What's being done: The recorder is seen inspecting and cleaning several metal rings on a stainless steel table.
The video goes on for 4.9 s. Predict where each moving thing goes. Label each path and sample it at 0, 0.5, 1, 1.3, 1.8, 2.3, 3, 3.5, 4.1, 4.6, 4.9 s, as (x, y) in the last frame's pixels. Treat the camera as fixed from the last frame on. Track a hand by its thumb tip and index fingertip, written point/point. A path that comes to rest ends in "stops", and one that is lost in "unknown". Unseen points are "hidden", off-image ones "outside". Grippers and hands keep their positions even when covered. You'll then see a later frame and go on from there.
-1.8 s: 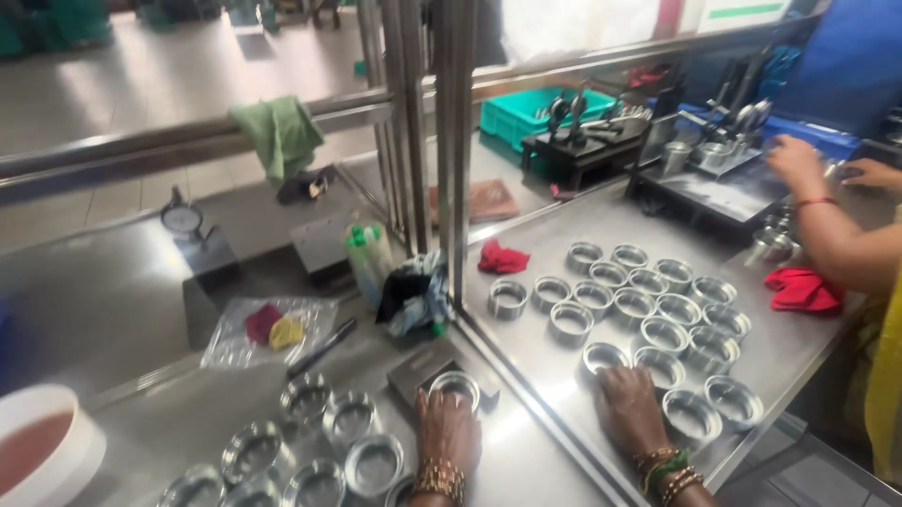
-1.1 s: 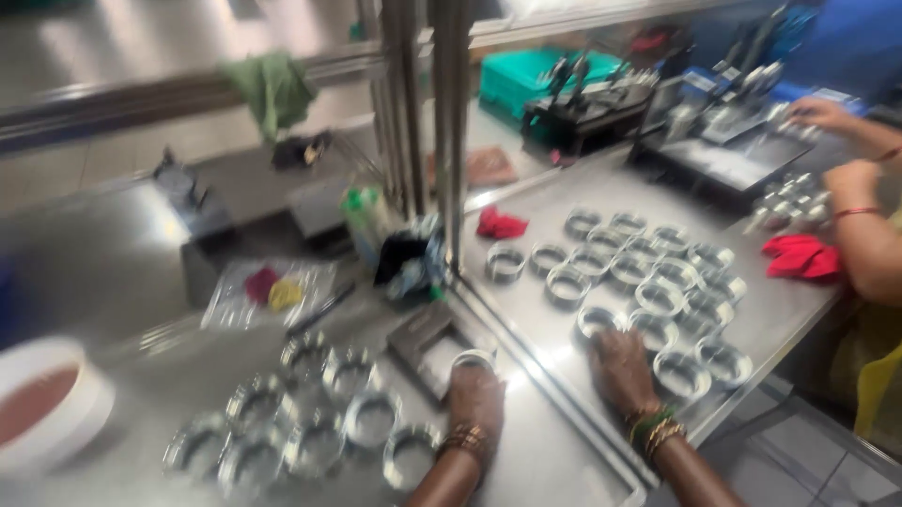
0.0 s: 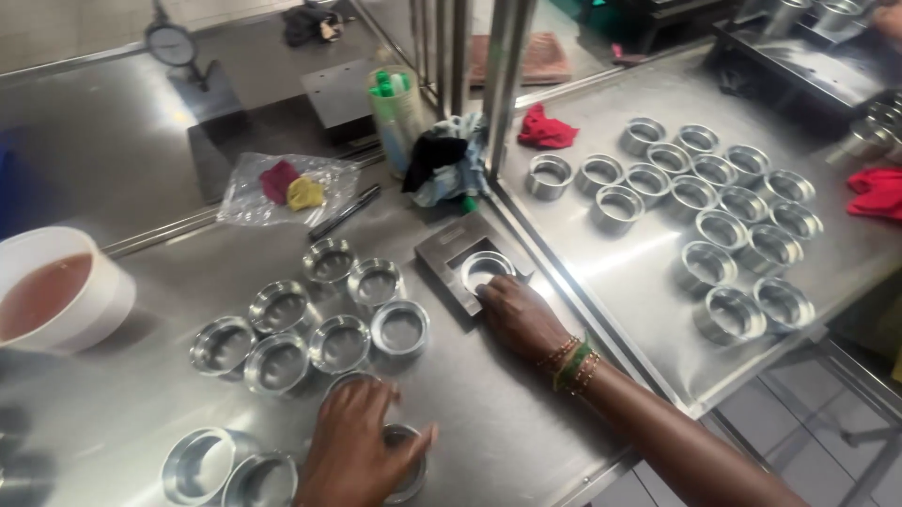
shiny metal ring: (352, 392) (248, 436) stops
shiny metal ring: (399, 462) outside stops
shiny metal ring: (486, 272) (512, 338) hidden hidden hidden (354, 439) stops
shiny metal ring: (619, 207) (610, 228) (535, 290) (512, 275) (513, 270) (500, 304) (413, 397) (383, 394) stops
shiny metal ring: (733, 314) (733, 314) (733, 314) (733, 314) (753, 309) (714, 305) (501, 318) (485, 302) (474, 447) (410, 475) (401, 483)
shiny metal ring: (708, 266) (708, 266) (708, 266) (708, 266) (708, 266) (708, 266) (708, 266) (585, 294) (556, 333) (493, 301) (488, 295)
left hand: (435, 456)/(400, 413) (529, 385)/(517, 357) unknown
right hand: (483, 302)/(484, 300) (593, 244)/(594, 238) (525, 329)/(528, 323) (508, 310)/(504, 306) (705, 306)/(736, 281) (680, 321)/(693, 313) (489, 359)/(490, 360) (585, 307)/(579, 287) (564, 370)/(561, 360) (482, 340)/(484, 335) (477, 333)/(479, 329)

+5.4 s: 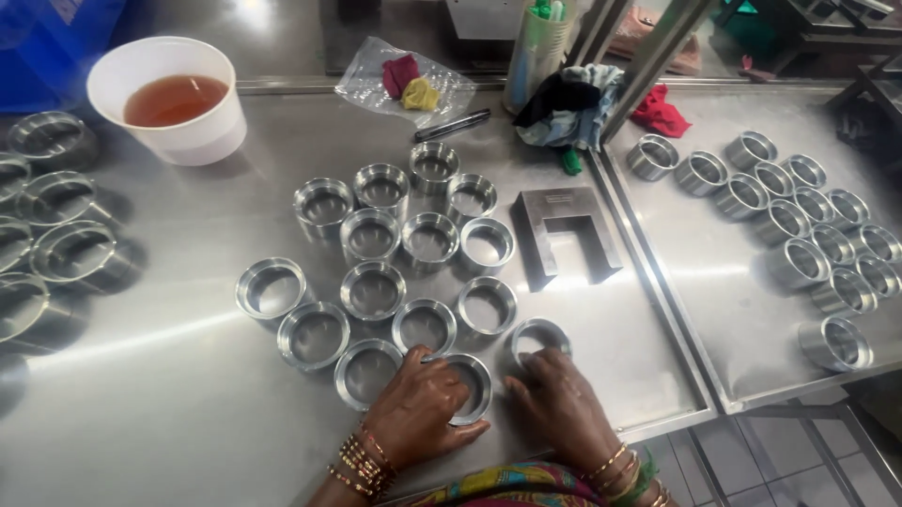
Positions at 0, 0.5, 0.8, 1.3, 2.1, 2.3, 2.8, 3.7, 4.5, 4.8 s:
shiny metal ring: (458, 387) (448, 345) stops
shiny metal ring: (540, 345) (504, 344) stops
shiny metal ring: (805, 261) (805, 261) (814, 266) (684, 287) (577, 255) (591, 305) (525, 301) stops
shiny metal ring: (841, 344) (841, 344) (841, 344) (841, 344) (841, 344) (841, 344) (841, 344) (647, 296) (603, 283) (593, 357)
left hand: (483, 424)/(454, 405) (467, 382)/(441, 367) (461, 381)/(439, 365) (482, 376)/(455, 358) (475, 376)/(450, 359) (476, 374)/(449, 360) (477, 382)/(453, 362) (466, 381)/(445, 361) (474, 376)/(454, 360) (556, 359)/(521, 308)
right hand: (512, 382)/(523, 362) (554, 346)/(554, 320) (763, 265)/(798, 249) (687, 313)/(680, 307) (568, 287)/(567, 282) (568, 340)/(565, 326) (538, 344)/(523, 312) (629, 333)/(627, 328) (573, 332)/(574, 328) (592, 371)/(590, 360)

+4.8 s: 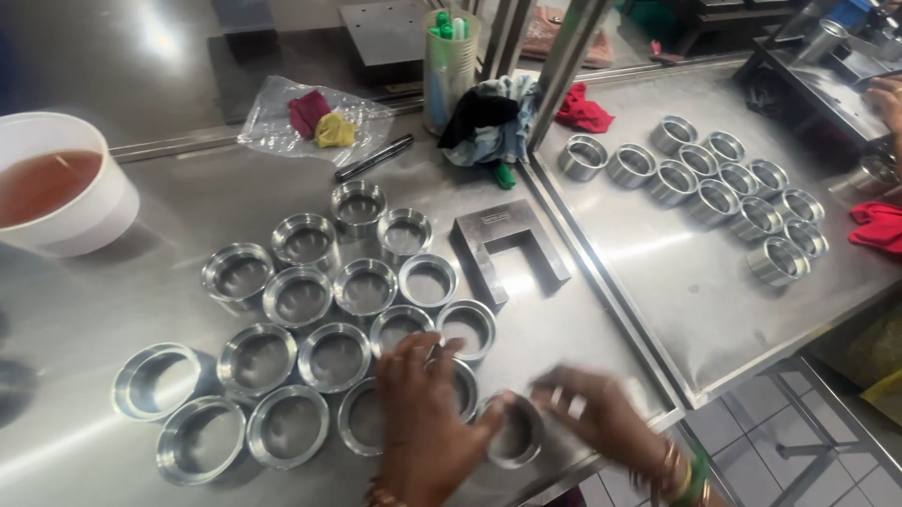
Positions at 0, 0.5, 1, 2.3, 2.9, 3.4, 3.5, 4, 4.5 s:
shiny metal ring: (448, 392) hidden hidden hidden hidden (430, 397) stops
shiny metal ring: (584, 156) (585, 155) (587, 286) (506, 391) stops
shiny metal ring: (631, 165) (631, 165) (631, 165) (631, 165) (608, 254) (522, 275) (517, 265) (553, 345) (555, 365)
left hand: (496, 396)/(453, 348) (482, 420)/(461, 348) (462, 432)/(462, 358) (502, 394)/(473, 334) (495, 394)/(475, 347) (497, 393)/(480, 344) (497, 393)/(479, 344) stops
right hand: (542, 391)/(539, 379) (564, 183)/(575, 159) (597, 306)/(589, 291) (618, 212)/(628, 198) (621, 278)/(615, 264) (520, 309)/(515, 301) (515, 298)/(510, 290) (547, 359)/(545, 359) (520, 237)/(534, 232)

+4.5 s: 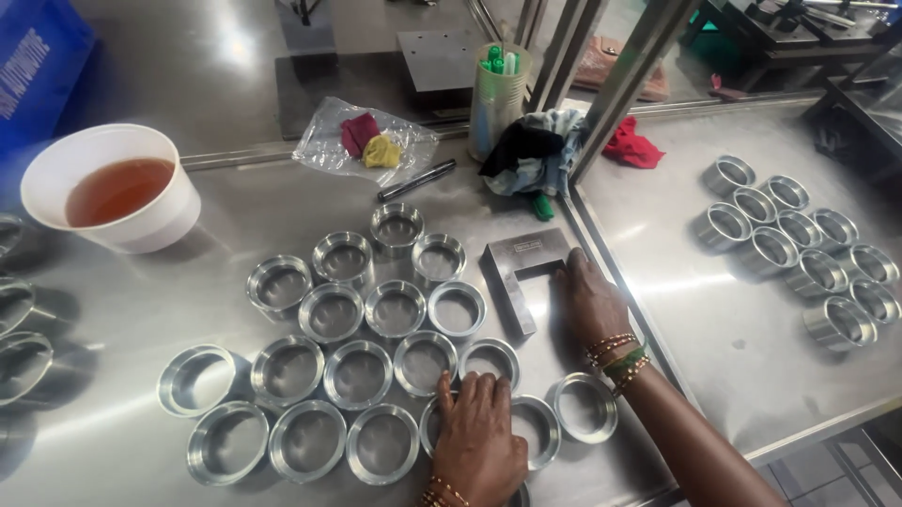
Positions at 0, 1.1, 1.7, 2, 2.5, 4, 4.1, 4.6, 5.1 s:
U-shaped metal gauge block: (533, 270) (549, 260) stops
shiny metal ring: (450, 427) (450, 427) (450, 427) (441, 425) (398, 415) stops
shiny metal ring: (528, 432) (524, 422) (520, 428) (509, 423) (466, 422) stops
shiny metal ring: (584, 407) (584, 407) (584, 407) (584, 407) (473, 499) hidden hidden hidden hidden
shiny metal ring: (726, 225) (707, 259) (567, 299) (557, 277) (558, 283) (525, 456) stops
shiny metal ring: (771, 249) (771, 249) (771, 249) (771, 249) (771, 249) (656, 318) (593, 342) (553, 290) (569, 365)
left hand: (514, 436)/(500, 383) (567, 461)/(572, 419) (548, 485)/(538, 478) (517, 500)/(503, 492) (449, 506)/(443, 501) (516, 476)/(516, 413) (515, 475)/(512, 412) (511, 480)/(511, 417) (528, 480)/(534, 410)
right hand: (558, 271)/(573, 266) (696, 271)/(699, 265) (559, 336)/(556, 331) (550, 307)/(549, 304) (531, 330)/(548, 323) (650, 357)/(647, 344) (598, 381)/(594, 372) (546, 318)/(546, 316) (565, 386)/(569, 381)

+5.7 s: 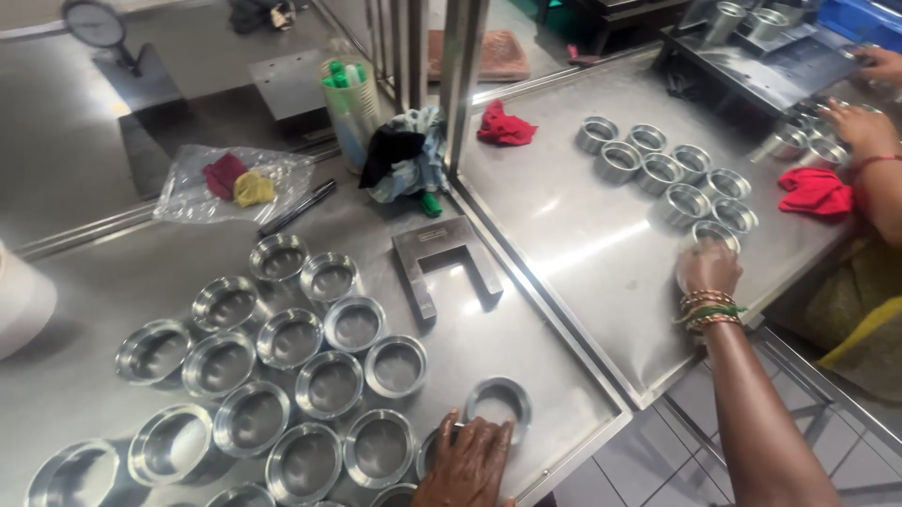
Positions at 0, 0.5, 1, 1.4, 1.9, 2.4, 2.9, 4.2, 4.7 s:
shiny metal ring: (278, 258) (278, 258) (278, 258) (278, 258) (278, 258) (278, 258) (278, 258) (229, 270) (180, 297)
shiny metal ring: (224, 304) (224, 304) (224, 304) (224, 304) (224, 304) (224, 304) (224, 304) (224, 304) (168, 301)
shiny metal ring: (154, 351) (154, 351) (154, 351) (154, 351) (154, 351) (154, 351) (154, 351) (122, 350) (113, 342)
shiny metal ring: (448, 453) (440, 461) (426, 468) stops
shiny metal ring: (498, 407) (512, 454) (508, 454) (508, 454) (508, 454) (508, 454) (508, 454) (508, 454) hidden
shiny metal ring: (715, 239) (477, 334) (435, 289) (490, 374) (454, 391) stops
shiny metal ring: (686, 203) (686, 203) (686, 203) (686, 203) (680, 199) (497, 317) (438, 292) hidden (408, 347)
left hand: (516, 495)/(499, 422) outside/(502, 483) outside/(499, 488) (526, 500)/(498, 413) (519, 506)/(490, 415) (513, 504)/(499, 425) outside/(487, 465) (181, 378)/(154, 346) (149, 363)/(153, 318)
right hand: (679, 252)/(694, 248) (492, 361)/(487, 352) (436, 322)/(435, 318) (494, 401)/(497, 405) (650, 210)/(671, 196) (519, 344)/(511, 332) (444, 325)/(438, 319) (234, 313)/(218, 274) (191, 321)/(200, 311)

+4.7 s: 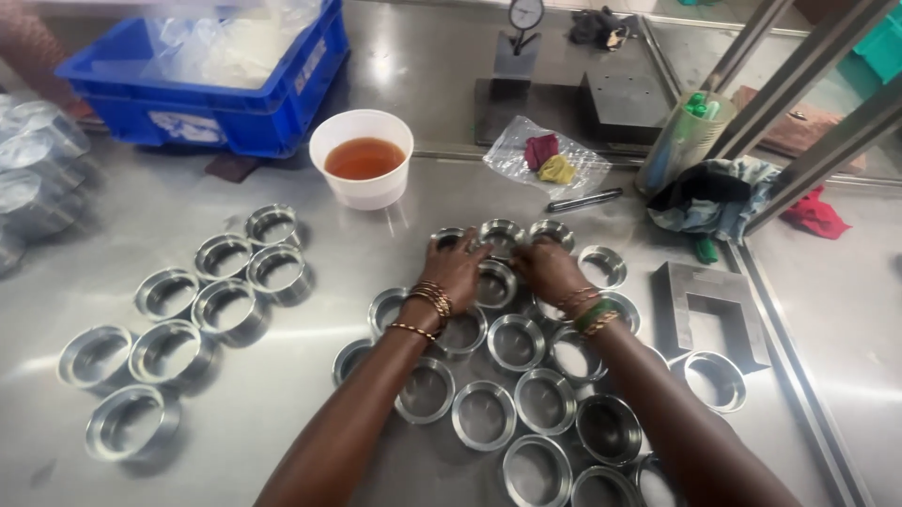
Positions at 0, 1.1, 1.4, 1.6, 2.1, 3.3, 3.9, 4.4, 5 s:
shiny metal ring: (602, 266) (602, 266) (602, 266) (606, 275) (545, 280) stops
shiny metal ring: (492, 283) (512, 290) (495, 284) stops
shiny metal ring: (575, 352) (575, 352) (575, 352) (575, 352) (575, 352) (575, 352) (601, 290) (594, 275) (594, 275)
left hand: (474, 273)/(490, 243) (443, 280)/(482, 246) (446, 280)/(481, 247) (448, 280)/(482, 248) (444, 279)/(481, 247) (444, 282)/(480, 253) (444, 282)/(478, 255) (442, 278)/(470, 246) (415, 356)/(407, 316)
right hand: (512, 260)/(514, 255) (512, 273)/(519, 271) (528, 259)/(535, 252) (601, 277)/(612, 263) (533, 298)/(536, 305) (616, 281)/(623, 271) (610, 279)/(610, 282) (640, 362)/(642, 336) (505, 362)/(520, 328)

